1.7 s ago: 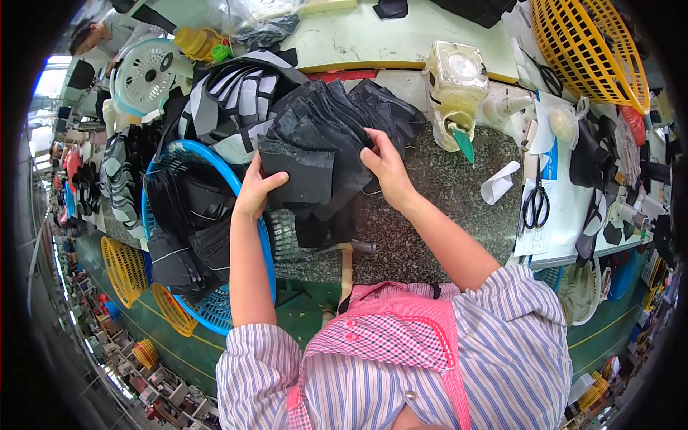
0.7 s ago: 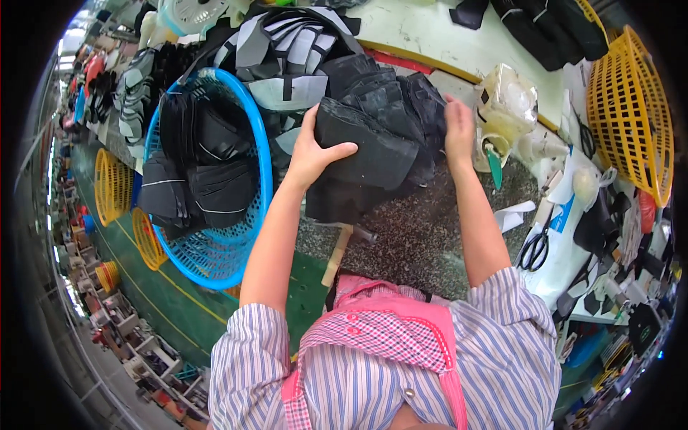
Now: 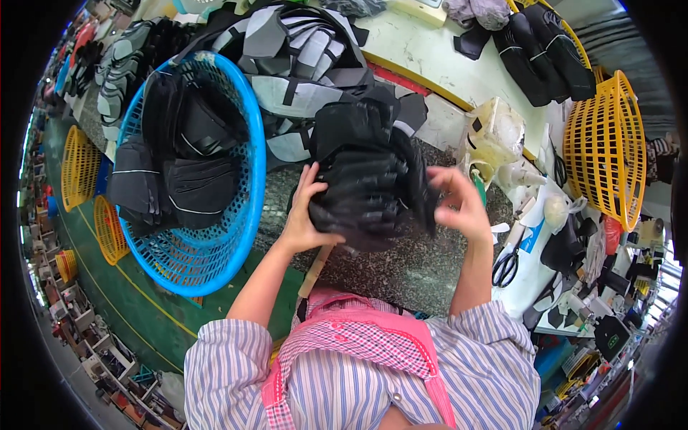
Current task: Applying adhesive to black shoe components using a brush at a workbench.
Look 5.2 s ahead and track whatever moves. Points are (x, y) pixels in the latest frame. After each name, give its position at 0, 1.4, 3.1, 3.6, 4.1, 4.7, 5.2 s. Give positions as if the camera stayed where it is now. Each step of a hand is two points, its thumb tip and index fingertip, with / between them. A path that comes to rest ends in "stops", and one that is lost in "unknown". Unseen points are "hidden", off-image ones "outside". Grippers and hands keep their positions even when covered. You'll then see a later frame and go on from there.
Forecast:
loose pile of black shoe pieces: (368, 177) (390, 208) (396, 216) (316, 267) (182, 253) (171, 229) (171, 229)
bundle of black shoe pieces: (161, 111) (161, 111) (161, 111) (161, 111) (161, 111) (171, 94) (158, 105)
white elastic band: hidden hidden hidden hidden (143, 99) (152, 83) (146, 78)
left hand: (342, 234)/(328, 180) (369, 274)/(386, 226) (368, 264)/(375, 235) (280, 240)/(269, 190) (156, 254)/(150, 229) (134, 223)/(129, 205) (130, 192)/(126, 172)
right hand: (437, 201)/(439, 175) (451, 174)/(434, 163) (452, 182)/(433, 177) unknown

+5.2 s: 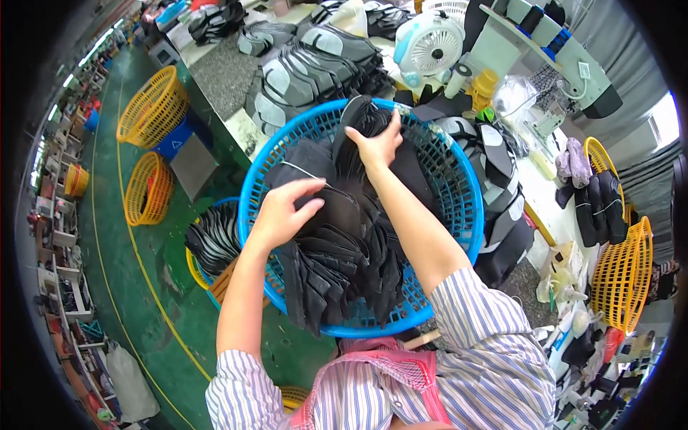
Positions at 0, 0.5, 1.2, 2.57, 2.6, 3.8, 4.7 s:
bundle of black shoe pieces: (363, 134) (435, 137) (570, 323) (501, 346) (502, 346) (513, 330) (508, 331)
white elastic band: (395, 109) (414, 105) (579, 315) (483, 286) stops
left hand: (322, 201)/(323, 177) (425, 135)/(379, 94) (559, 320)/(572, 312) (481, 367)/(501, 329) (476, 371)/(499, 339) (491, 351)/(503, 342) (475, 350)/(484, 346)
right hand: (353, 133)/(404, 112) (445, 162)/(487, 128) (548, 331)/(547, 305) (483, 377)/(523, 345) (487, 381)/(524, 347) (512, 339)/(524, 321) (510, 335)/(524, 317)

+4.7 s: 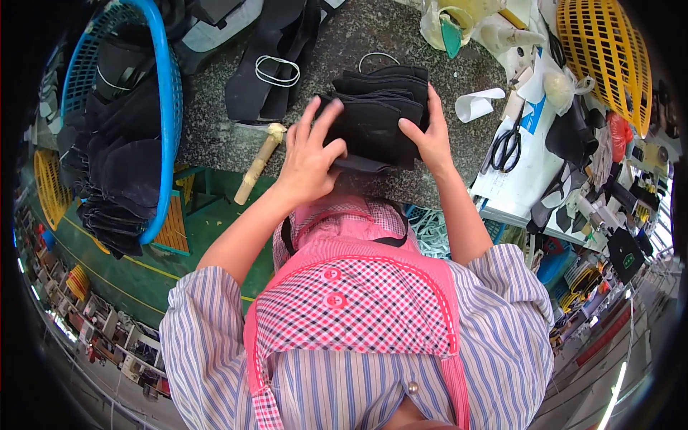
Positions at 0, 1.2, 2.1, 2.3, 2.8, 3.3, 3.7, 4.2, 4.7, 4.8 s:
bundle of black shoe pieces: (378, 116) (382, 115) (376, 110) (379, 117) (382, 100) (382, 119) (383, 87) (318, 76) (369, 82) (379, 103)
green glue brush: (450, 35) (450, 35) (450, 35) (450, 35) (450, 35) (450, 35) (450, 35) (450, 35) (475, 38) (495, 44)
left hand: (335, 166)/(342, 157) (371, 177)/(373, 158) (361, 154)/(379, 126) (361, 157)/(376, 108) (365, 211)/(387, 188) (372, 157)/(399, 113) (374, 111)/(352, 53) (329, 122)/(256, 74) (350, 129)/(319, 38) (354, 128)/(356, 31)
right hand: (400, 121)/(427, 83) (395, 127)/(431, 86) (416, 97)/(414, 83) (420, 91)/(411, 86) (406, 85)/(407, 82) (401, 166)/(414, 84) (403, 119)/(417, 96) (425, 79)/(442, 61) (486, 34)/(489, 29) (498, 45)/(499, 39)

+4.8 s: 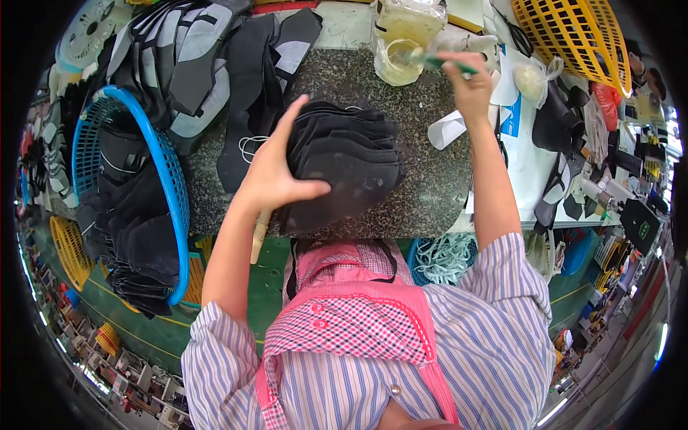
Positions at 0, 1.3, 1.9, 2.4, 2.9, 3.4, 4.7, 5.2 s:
bundle of black shoe pieces: (342, 161) (331, 149) (333, 142) (341, 155) (335, 158) (335, 159) (345, 153) (346, 150)
green glue brush: (441, 63) (375, 118) (426, 62) (405, 128) (357, 143) (374, 116) (439, 69) (352, 80)
left hand: (325, 189)/(306, 99) (335, 173)/(284, 106) (327, 164)/(289, 98) (337, 185)/(296, 143) (338, 184)/(296, 143) (340, 186)/(301, 148) (343, 193)/(319, 159) (342, 190)/(322, 156)
right hand: (445, 63)/(444, 55) (360, 121)/(379, 104) (436, 48)/(439, 52) (414, 117)/(410, 111) (400, 122)/(397, 114) (370, 107)/(363, 102) (459, 58)/(453, 52) (352, 71)/(358, 68)

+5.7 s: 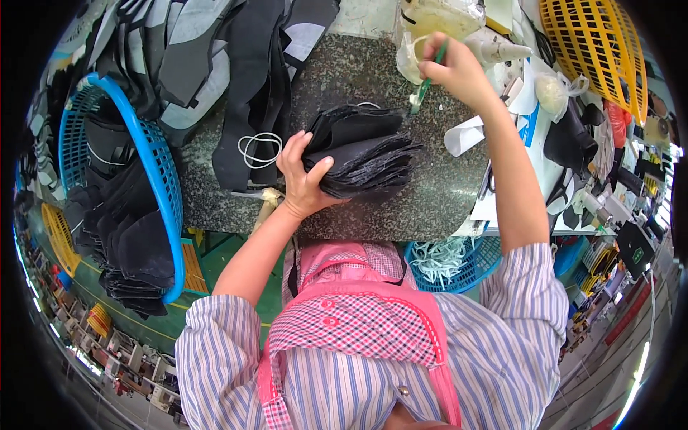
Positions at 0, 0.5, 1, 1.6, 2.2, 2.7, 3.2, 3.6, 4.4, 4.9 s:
bundle of black shoe pieces: (358, 150) (362, 150) (365, 164) (360, 166) (369, 169) (365, 161) (364, 147) (362, 141) (368, 128) (368, 145)
green glue brush: (428, 77) (458, 51) (432, 97) (416, 110) (447, 87) (400, 100) (431, 66) (422, 71) (455, 56) (486, 87)
left hand: (353, 189)/(331, 158) (351, 191)/(323, 141) (352, 199)/(354, 156) (351, 206)/(362, 180) (353, 216)/(360, 194) (355, 206)/(354, 168) (350, 193)/(346, 149) (350, 185)/(340, 139) (346, 165)/(347, 100) (341, 141)/(331, 65)
right hand: (406, 63)/(416, 55) (455, 54)/(461, 56) (453, 87)/(443, 83) (419, 93)/(412, 86) (443, 74)/(437, 70) (414, 96)/(408, 93) (425, 69)/(420, 65) (423, 72)/(417, 66) (459, 54)/(462, 51) (501, 83)/(497, 81)

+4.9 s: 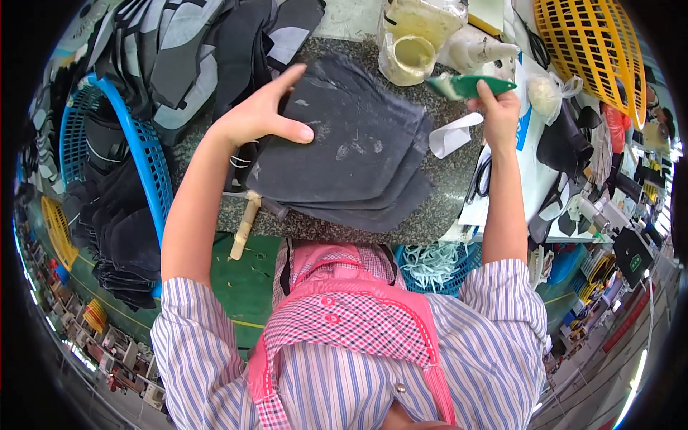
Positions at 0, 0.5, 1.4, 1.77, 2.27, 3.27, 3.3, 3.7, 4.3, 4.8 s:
bundle of black shoe pieces: (344, 145) (325, 142) (330, 133) (344, 142) (325, 157) (336, 146) (337, 145) (329, 151) stops
green glue brush: (471, 87) (385, 83) (381, 75) (408, 112) (327, 46) (387, 102) (382, 93) (461, 67) (372, 69) (452, 53)
single black shoe piece: hidden hidden hidden (325, 125) (289, 134) (311, 135) (310, 135) (301, 124) (211, 148) (223, 152)
left hand: (317, 141)/(313, 68) (351, 177)/(338, 148) (355, 174)/(358, 165) (282, 108)/(281, 110) (251, 105)/(250, 95) (293, 118)/(292, 108) (294, 118)/(294, 107) (270, 113)/(265, 98) (188, 135)/(166, 116) (323, 143)/(319, 131)
right hand: (486, 82)/(483, 81) (392, 74)/(393, 66) (371, 68)/(386, 65) (410, 97)/(410, 91) (338, 36)/(340, 25) (362, 85)/(385, 78) (365, 83)/(387, 77) (444, 69)/(453, 71) (375, 65)/(385, 59) (443, 54)/(449, 60)

